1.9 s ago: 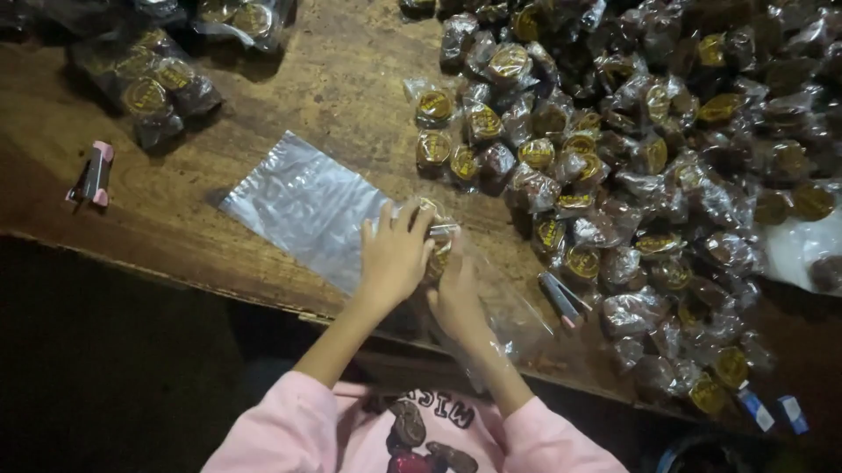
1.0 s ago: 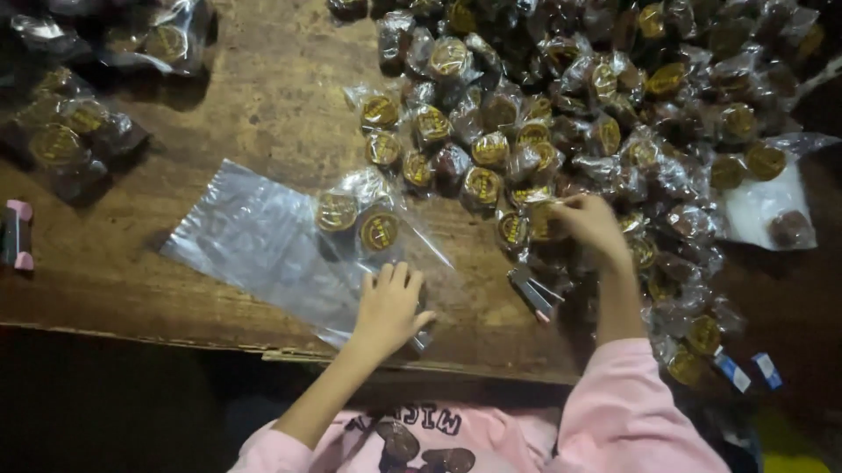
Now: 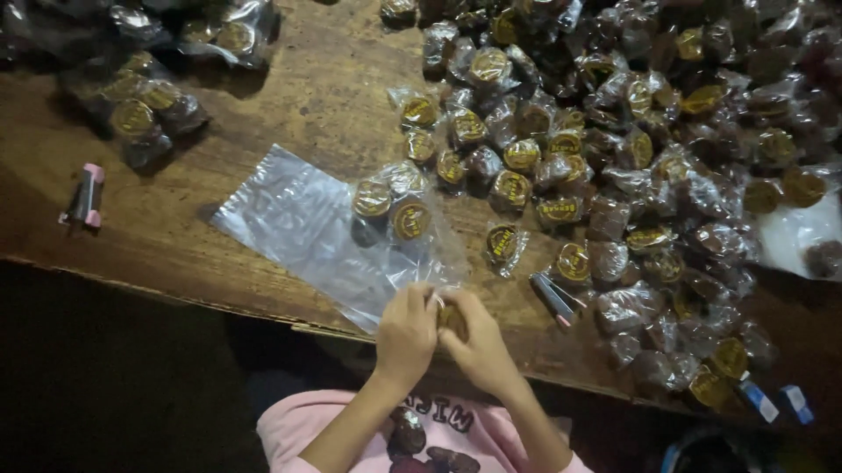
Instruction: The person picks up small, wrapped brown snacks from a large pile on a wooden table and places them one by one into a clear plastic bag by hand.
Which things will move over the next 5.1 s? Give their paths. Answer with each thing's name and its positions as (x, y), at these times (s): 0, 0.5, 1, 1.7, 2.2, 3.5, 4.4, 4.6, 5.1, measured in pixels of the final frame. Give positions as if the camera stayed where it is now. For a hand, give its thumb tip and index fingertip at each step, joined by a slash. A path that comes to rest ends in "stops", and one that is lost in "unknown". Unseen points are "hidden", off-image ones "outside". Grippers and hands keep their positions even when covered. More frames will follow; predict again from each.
clear plastic bag: (414, 239) (404, 237) (415, 247) (419, 267) (425, 273) (433, 274) (430, 274) (430, 277) (453, 297)
wrapped brown snack with gold label: (410, 219) (410, 219) (410, 219) (405, 235) (411, 251) (420, 254) (411, 259) (416, 255) hidden
wrapped brown snack with gold label: (451, 319) (418, 275) (406, 272) (412, 281) (416, 288) (425, 295) (427, 297) (434, 290) hidden
wrapped brown snack with gold label: (503, 244) (503, 244) (503, 244) (503, 244) (479, 243) (472, 284) (443, 260) (449, 257) hidden
left hand: (434, 300)/(431, 292) (442, 318)/(441, 311) (421, 344)/(409, 327) (405, 268)/(414, 234) (416, 281)/(417, 246) (508, 322)/(514, 294) (430, 293)/(445, 269) (442, 293)/(450, 269) (464, 296)/(460, 279)
right hand: (447, 333)/(436, 297) (424, 273)/(432, 255) (413, 271)/(429, 256) (399, 320)/(415, 265) (469, 248)/(494, 223) (479, 302)/(472, 303) (440, 301)/(460, 272) (558, 283)/(501, 269) (555, 238)/(555, 229)

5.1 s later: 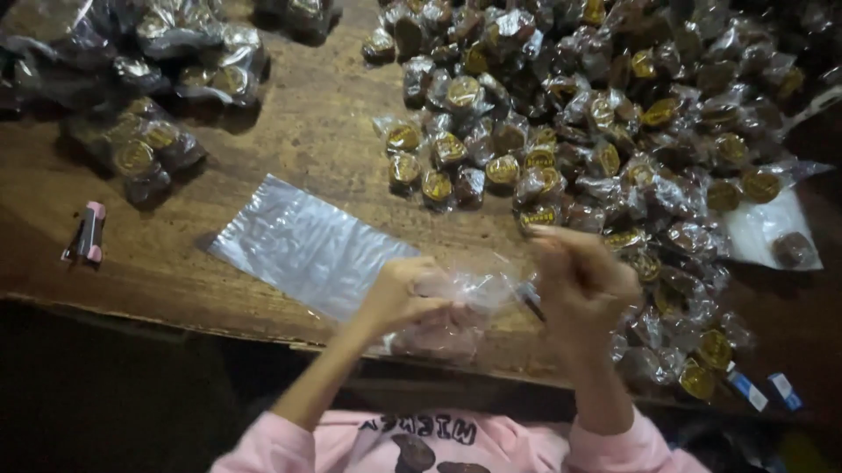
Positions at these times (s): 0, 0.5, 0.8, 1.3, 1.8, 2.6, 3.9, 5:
clear plastic bag: (447, 309) (445, 320) (452, 325) (472, 324) (468, 320) (459, 313) (468, 332) hidden
small grey and pink stapler: (531, 301) (531, 301) (531, 301) (531, 301) (531, 301) (531, 301) (493, 234) (550, 341)
left hand: (458, 307)/(453, 291) (470, 272)/(453, 258) (471, 341)/(463, 314) (471, 296)/(476, 281) (466, 301)/(462, 274) (458, 260)/(444, 248) (462, 279)/(452, 267) (442, 245)/(443, 248)
right hand: (533, 242)/(532, 234) (450, 331)/(430, 326) (458, 336)/(464, 322) (482, 293)/(477, 317) (477, 302)/(477, 309) (468, 271)/(463, 293) (476, 218)/(479, 253) (530, 342)/(561, 343)

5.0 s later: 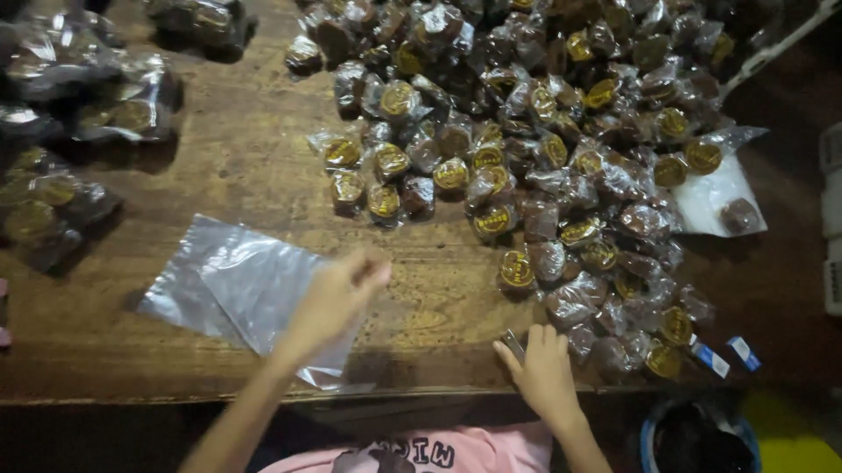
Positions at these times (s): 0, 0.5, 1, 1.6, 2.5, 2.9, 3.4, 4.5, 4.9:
clear plastic bag: (283, 309) (338, 317) (345, 300) (336, 317) (367, 304) (369, 293) (361, 301) (372, 306) (374, 305)
small grey and pink stapler: (516, 347) (536, 354) stops
wrapped brown snack with gold label: hidden (514, 269) (514, 269) (467, 317) (476, 325) (484, 329) (420, 350) (401, 349) (390, 340)
left hand: (387, 272)/(391, 272) (370, 331)/(339, 328) (362, 341)/(356, 334) (344, 316)/(309, 355) (418, 355)/(410, 345) (407, 324)/(396, 327) (398, 346)/(398, 337) (411, 375)/(399, 325) (409, 354)/(395, 331)
right hand: (498, 348)/(529, 344) (626, 155)/(639, 162) (504, 204)/(536, 177) (456, 339)/(474, 301) (468, 340)/(478, 296) (475, 350)/(497, 304) (412, 361)/(412, 318) (401, 346)/(387, 342) (502, 278)/(532, 258)

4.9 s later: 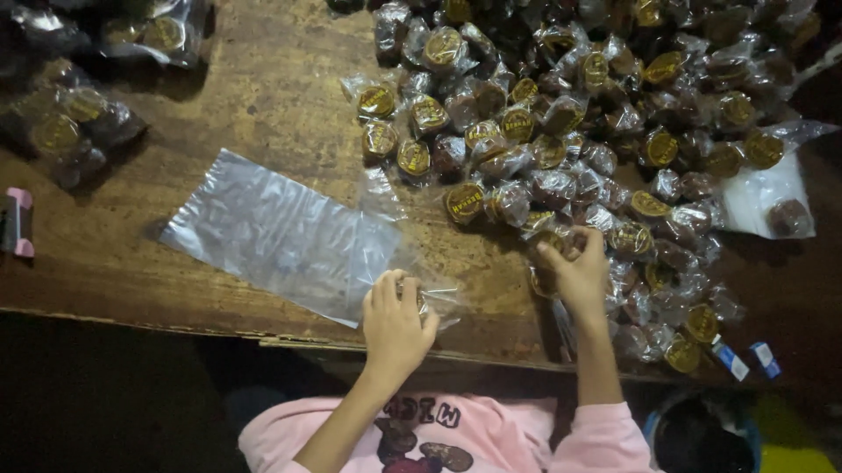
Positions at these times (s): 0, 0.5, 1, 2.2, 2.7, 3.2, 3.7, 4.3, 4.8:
clear plastic bag: (397, 260) (394, 265) (403, 270) (401, 264) (399, 248) (397, 256) (409, 250) (399, 261) (418, 292)
wrapped brown snack with gold label: (410, 297) (402, 291) (392, 284) (378, 275) (375, 244) (374, 245) (374, 245) (374, 245) (360, 243)
wrapped brown snack with gold label: (558, 246) (520, 286) (477, 333) (409, 259) (409, 230) (410, 226) (410, 226) (410, 226) (398, 224)
wrapped brown snack with gold label: (508, 204) (486, 212) (483, 214) (482, 216) (511, 217) (425, 334) (411, 280) (378, 237) (394, 260)
left hand: (428, 313)/(417, 288) (416, 305)/(407, 274) (417, 299)/(420, 266) (411, 311)/(418, 265) (405, 268)/(416, 236) (385, 296)/(373, 280) (403, 329)/(381, 297) (431, 347)/(421, 356) (395, 223)/(384, 211)
right hand: (532, 248)/(566, 231) (455, 249)/(457, 213) (504, 342)/(472, 312) (475, 232)/(493, 194) (495, 225)/(523, 194) (428, 333)/(420, 303) (394, 305)/(426, 249) (387, 260)/(368, 205) (386, 300)/(413, 239)

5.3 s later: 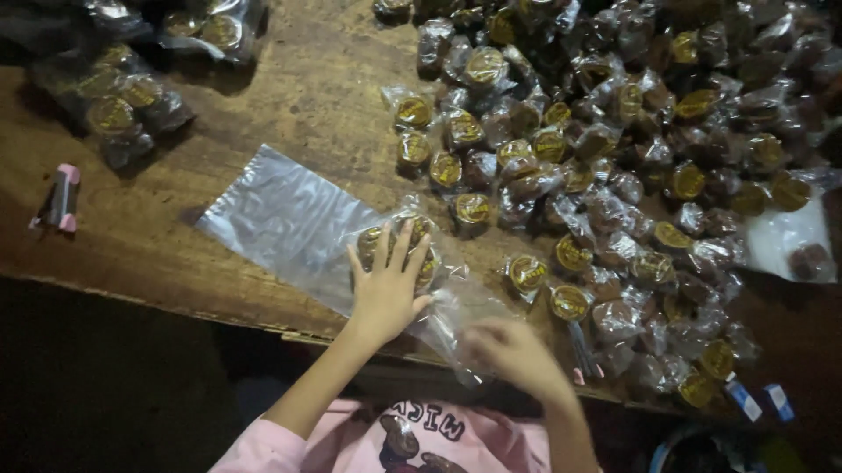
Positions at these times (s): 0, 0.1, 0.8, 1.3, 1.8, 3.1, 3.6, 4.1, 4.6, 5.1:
clear plastic bag: (428, 289) (421, 281) (417, 253) (420, 258) (415, 259) (425, 267) (429, 278) (427, 274) (420, 272) (413, 270)
wrapped brown snack with gold label: (375, 246) (372, 242) (368, 210) (368, 210) (368, 210) (367, 224) (364, 224) (367, 226) stops
wrapped brown snack with gold label: (416, 230) (409, 229) (402, 205) stops
wrapped brown snack with gold label: (422, 267) (418, 264) (407, 230) (407, 230) (407, 230) (411, 243) stops
wrapped brown snack with gold label: (526, 272) (522, 271) (524, 300) (526, 323) (434, 300) (414, 287) (414, 287) (414, 287) (402, 287) (406, 284)
wrapped brown snack with gold label: (471, 210) (471, 210) (471, 210) (471, 210) (471, 210) (473, 204) (470, 238) (498, 203) (511, 255) (539, 312)
left hand: (427, 300)/(428, 238) (418, 296)/(425, 232) (452, 284)/(440, 285) (458, 323)/(456, 300) (457, 332)/(453, 338) (412, 278)/(415, 238) (412, 278)/(415, 236) (415, 281)/(418, 236) (490, 363)/(455, 269) (452, 349)/(453, 291)
right hand: (462, 334)/(456, 330) (520, 281)/(526, 282) (524, 229)/(534, 200) (521, 319)/(514, 309) (459, 303)/(452, 301) (475, 220)/(480, 195) (461, 243)/(492, 209) (488, 201)/(511, 190) (496, 263)/(532, 233) (539, 328)/(543, 287)

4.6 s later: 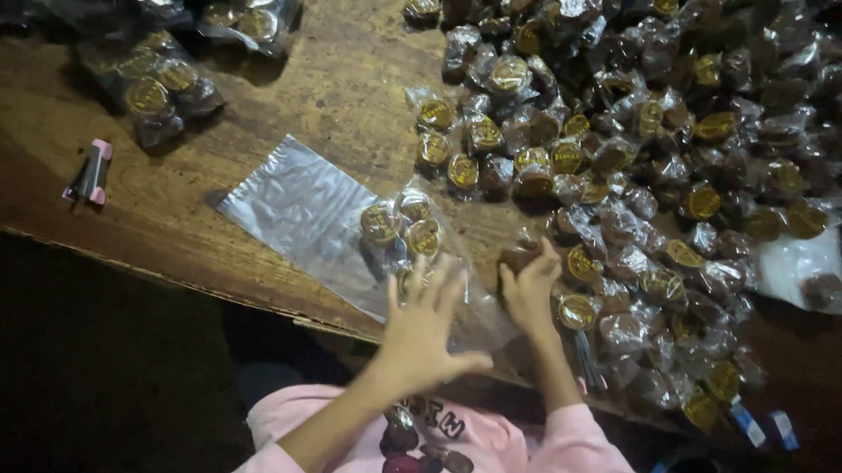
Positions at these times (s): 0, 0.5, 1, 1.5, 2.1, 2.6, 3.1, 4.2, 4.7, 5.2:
wrapped brown snack with gold label: (413, 282) (415, 281) (415, 281) (415, 281) (415, 281) (415, 281) (432, 282) stops
wrapped brown snack with gold label: (521, 260) (544, 316) (540, 315) (533, 320) (531, 319) (542, 324) (480, 313) (462, 253) stops
left hand: (494, 364)/(466, 269) (456, 350)/(461, 292) (463, 330)/(452, 323) (489, 369)/(475, 319) (445, 313)/(443, 315) (456, 349)/(465, 306) (495, 315)/(509, 289) (507, 324)/(516, 290) (442, 277)/(460, 241) (447, 283)/(459, 244)
right hand: (505, 268)/(543, 240) (545, 334)/(551, 295) (526, 323)/(556, 292) (510, 340)/(554, 298) (514, 336)/(558, 298) (523, 335)/(575, 309) (465, 323)/(473, 305) (475, 278)/(484, 262) (457, 300)/(471, 259) (458, 302)/(457, 286)

